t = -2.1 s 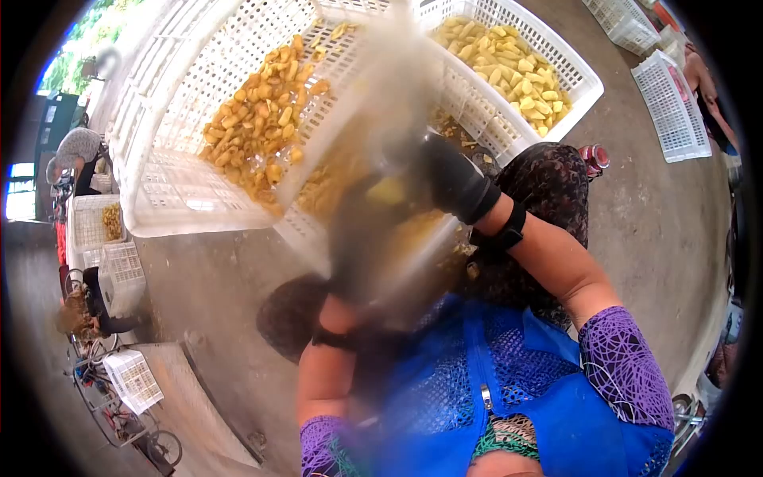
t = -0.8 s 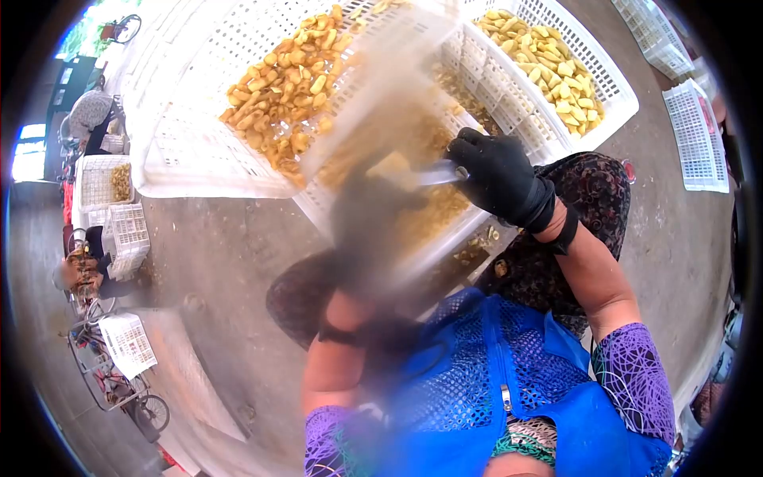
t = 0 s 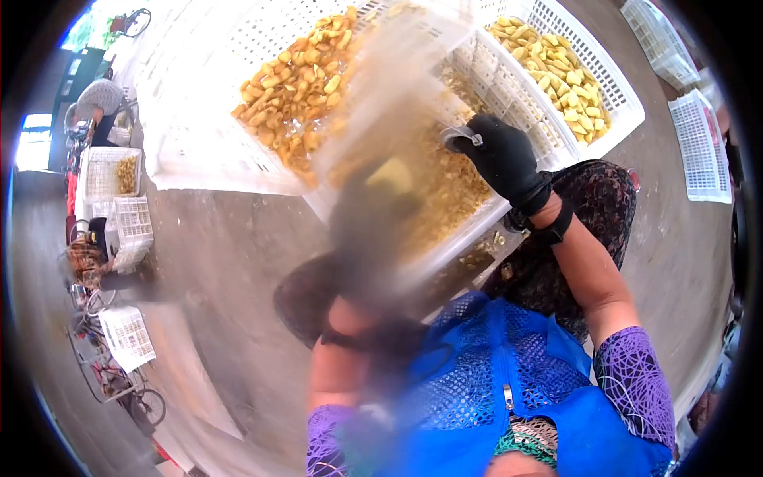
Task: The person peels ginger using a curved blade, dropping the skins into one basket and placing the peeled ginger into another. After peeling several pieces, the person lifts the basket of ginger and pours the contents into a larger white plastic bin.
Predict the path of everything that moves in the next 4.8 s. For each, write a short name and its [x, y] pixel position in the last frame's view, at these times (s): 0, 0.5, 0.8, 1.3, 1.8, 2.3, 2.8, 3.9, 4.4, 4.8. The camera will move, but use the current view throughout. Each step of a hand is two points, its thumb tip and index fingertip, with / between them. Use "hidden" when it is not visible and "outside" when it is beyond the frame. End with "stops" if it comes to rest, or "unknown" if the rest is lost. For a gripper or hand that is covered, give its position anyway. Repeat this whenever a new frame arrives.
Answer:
curved knife: [459, 131] [482, 98] [480, 118] [432, 192] [443, 162] [481, 102] [485, 103] [499, 92] [470, 141] [448, 180]
round metal scraper: [454, 138] [457, 139] [457, 146] [445, 180] [451, 161] [455, 145] [455, 149] [469, 130] [461, 147] [452, 172]
small ginger piece: [391, 176] [399, 175] [407, 174] [411, 176] [410, 185] [402, 176] [434, 173] [433, 177] [424, 172] [418, 166]
left hand: [387, 182]/[397, 160] [415, 191]/[413, 156] [415, 187]/[403, 156] [411, 188]/[397, 166] [415, 203]/[405, 175] [408, 193]/[406, 159] [440, 194]/[446, 179] [459, 213]/[452, 188] [416, 190]/[419, 154] [418, 188]/[422, 165]
right hand: [455, 139]/[471, 132] [453, 137]/[459, 136] [450, 151]/[456, 135] [456, 179]/[456, 172] [461, 163]/[462, 156] [454, 149]/[452, 141] [460, 142]/[458, 142] [470, 128]/[473, 135] [464, 146]/[473, 141] [457, 176]/[461, 164]

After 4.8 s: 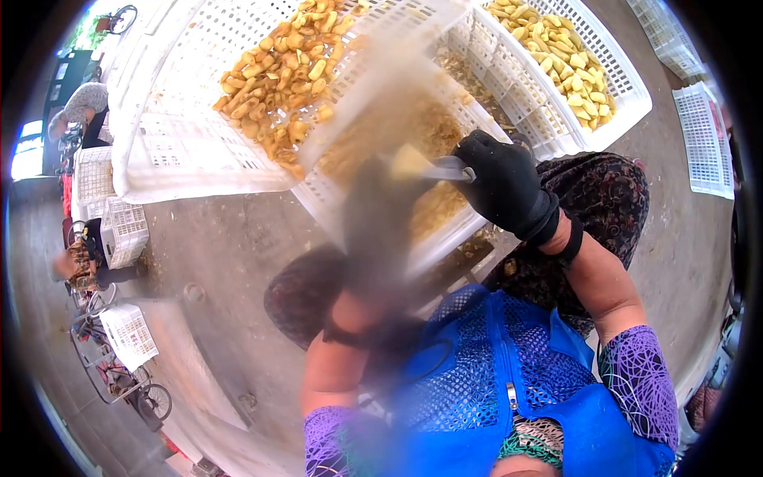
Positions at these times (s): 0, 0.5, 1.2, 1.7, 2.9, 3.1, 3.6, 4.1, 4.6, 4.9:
curved knife: [444, 174] [436, 178] [437, 181] [446, 168] [448, 168] [513, 97] [551, 77] [590, 58] outside outside
round metal scraper: [448, 166] [445, 168] [446, 170] [450, 163] [450, 163] [493, 124] [566, 104] [564, 95] [545, 14] [554, 11]
left hand: [410, 188]/[413, 161] [416, 194]/[417, 159] [416, 194]/[417, 164] [411, 199]/[400, 165] [448, 193]/[436, 152] [433, 179]/[435, 162] [554, 67]/[563, 39] [465, 133]/[473, 113] [425, 116]/[417, 121] [308, 115]/[303, 115]
right hand: [453, 170]/[458, 157] [455, 171]/[457, 162] [460, 174]/[459, 160] [458, 163]/[462, 157] [448, 168]/[465, 159] [486, 132]/[487, 125] [578, 115]/[555, 99] [578, 83]/[551, 83] [562, 23]/[539, 22] [563, 3]/[557, 17]

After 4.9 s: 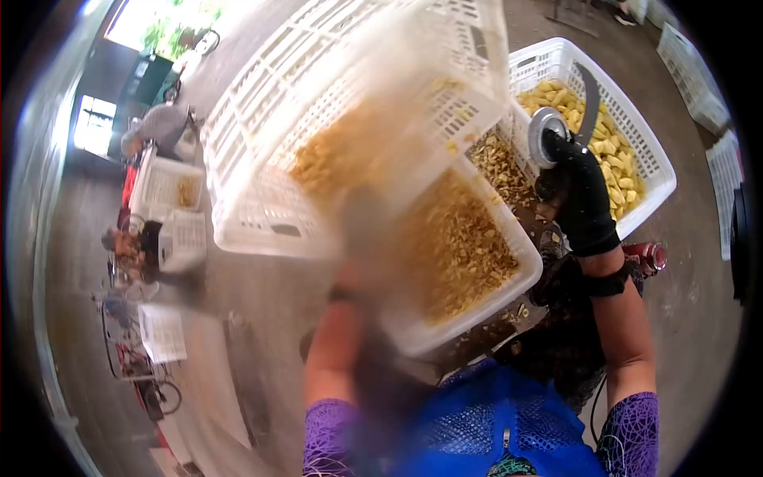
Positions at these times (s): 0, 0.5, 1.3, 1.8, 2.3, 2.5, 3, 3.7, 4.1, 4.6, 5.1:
curved knife: [590, 113] [559, 108] [541, 122] [536, 127] [511, 131] [479, 157] [461, 173] [468, 173] [472, 170] [453, 221] [451, 237]
round metal scraper: [548, 137] [524, 143] [504, 175] [497, 178] [481, 166] [460, 193] [454, 219] [452, 203] [455, 204] [459, 212] [461, 229]
large knobby ginger piece: hidden hidden hidden hidden hidden [431, 236] [439, 256] [429, 230] [430, 240] [417, 230] [418, 224]
left hand: [367, 199]/[364, 199] [332, 168]/[323, 159] [339, 150]/[328, 147] [334, 134]/[326, 135] [390, 222]/[392, 216] [419, 256]/[423, 250] [437, 291]/[442, 273] [438, 249]/[425, 212] [435, 254]/[441, 234] [419, 248]/[426, 242] [430, 254]/[433, 255]
right hand: [555, 129]/[552, 141] [533, 140]/[523, 139] [508, 169]/[505, 161] [497, 175]/[498, 161] [492, 158]/[485, 170] [463, 179]/[443, 189] [448, 215]/[437, 218] [446, 207]/[455, 212] [454, 205]/[458, 210] [472, 218]/[469, 206] [478, 231]/[471, 219]

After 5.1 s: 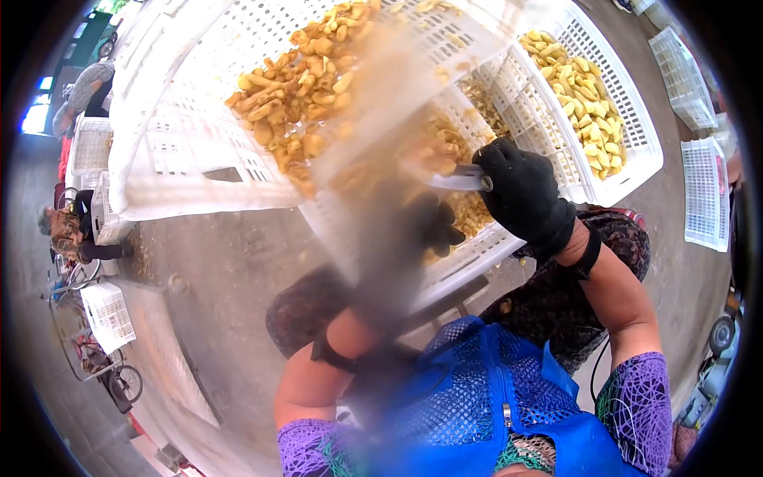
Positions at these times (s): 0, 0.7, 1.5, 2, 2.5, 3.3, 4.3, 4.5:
curved knife: [453, 182] [456, 174] [437, 204] [452, 166] [438, 211] [455, 175] [475, 166] [451, 204]
round metal scraper: [467, 173] [468, 174] [447, 194] [467, 170] [451, 198] [450, 181] [463, 177] [457, 191]
large knobby ginger piece: [428, 163] [416, 223] [409, 193] [427, 220] [411, 202] [406, 200] [417, 200] [414, 205]
left hand: [449, 209]/[447, 208] [424, 277]/[429, 238] [431, 240]/[436, 231] [430, 260]/[444, 250] [428, 244]/[433, 238] [408, 247]/[415, 229] [430, 246]/[431, 223] [437, 242]/[435, 221]
right hand: [487, 177]/[483, 161] [478, 179]/[479, 168] [453, 195]/[452, 187] [475, 169]/[478, 162] [468, 200]/[467, 187] [458, 179]/[466, 172] [464, 184]/[472, 168] [466, 194]/[475, 186]

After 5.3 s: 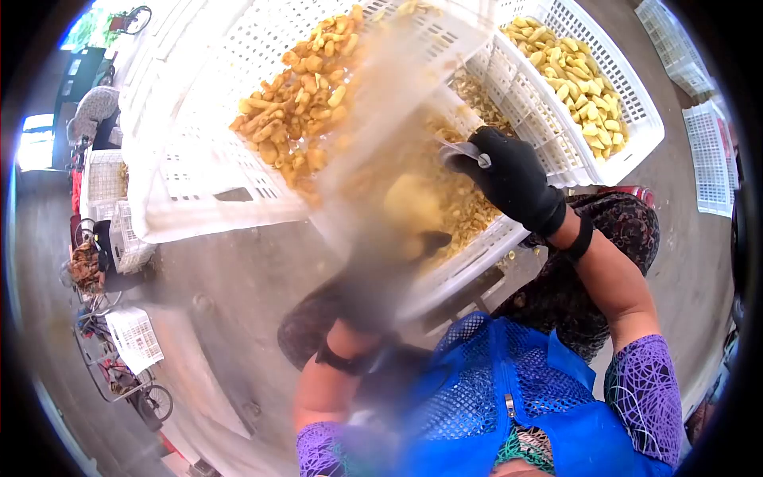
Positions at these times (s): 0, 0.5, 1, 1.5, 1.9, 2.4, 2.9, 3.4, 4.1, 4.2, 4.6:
curved knife: [466, 149] [453, 216] [455, 172] [440, 225] [449, 161] [460, 195] [447, 254] [471, 229] [453, 253] [456, 246] [477, 212]
round metal scraper: [458, 155] [464, 197] [461, 176] [453, 203] [463, 161] [455, 195] [462, 239] [476, 226] [462, 240] [465, 233] [472, 222]
large knobby ginger piece: [412, 207] [431, 202] [413, 223] [415, 212] [414, 237] [415, 226] [420, 249] [422, 283] [436, 277] [436, 279] [429, 293]
left hand: [432, 239]/[415, 202] [438, 243]/[441, 248] [420, 252]/[427, 228] [432, 240]/[437, 231] [407, 253]/[414, 241] [426, 247]/[430, 213] [409, 304]/[429, 281] [416, 323]/[430, 292] [432, 306]/[442, 295] [442, 305]/[449, 289] [438, 309]/[443, 271]
right hand: [465, 162]/[473, 155] [476, 199]/[472, 189] [468, 173]/[471, 164] [468, 204]/[462, 191] [478, 167]/[478, 155] [457, 200]/[469, 186] [476, 236]/[472, 231] [481, 232]/[482, 222] [472, 246]/[471, 236] [476, 234]/[475, 224] [468, 231]/[473, 223]

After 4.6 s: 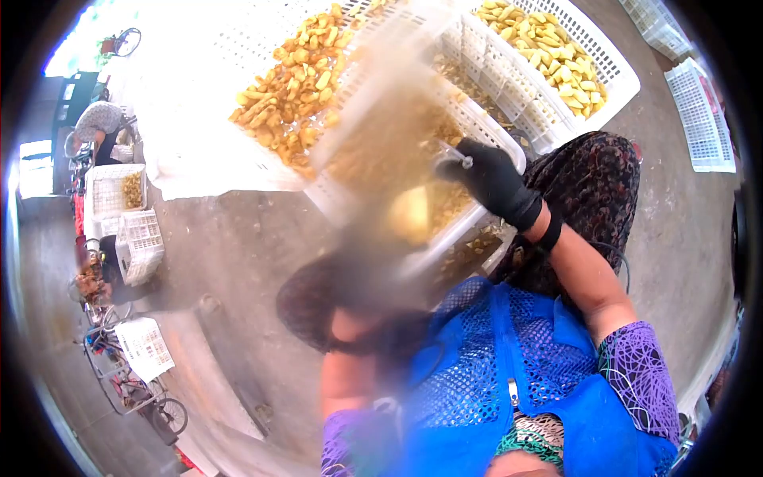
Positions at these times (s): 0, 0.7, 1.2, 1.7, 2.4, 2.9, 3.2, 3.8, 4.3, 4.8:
curved knife: [452, 153] [425, 205] [444, 161] [431, 188] [473, 111] [460, 115] [453, 145] [445, 137] [441, 154] [423, 193]
round metal scraper: [448, 162] [439, 192] [440, 168] [436, 179] [443, 151] [439, 153] [440, 170] [433, 161] [435, 159] [430, 182]
large knobby ginger piece: [409, 215] [407, 197] [391, 196] [402, 185] [406, 184] [407, 188] [396, 174] [399, 177] stops
left hand: [419, 228]/[420, 194] [424, 232]/[420, 213] [407, 230]/[405, 208] [385, 215]/[381, 193] [409, 202]/[404, 183] [412, 198]/[398, 175] [403, 192]/[405, 168] [412, 197]/[404, 174] unknown
right hand: [445, 171]/[450, 164] [453, 189]/[447, 181] [438, 171]/[453, 165] [444, 180]/[445, 174] [443, 153]/[449, 156] [438, 152]/[438, 131] [443, 172]/[436, 158] [431, 165]/[430, 151] [437, 164]/[443, 155] [444, 184]/[441, 175]

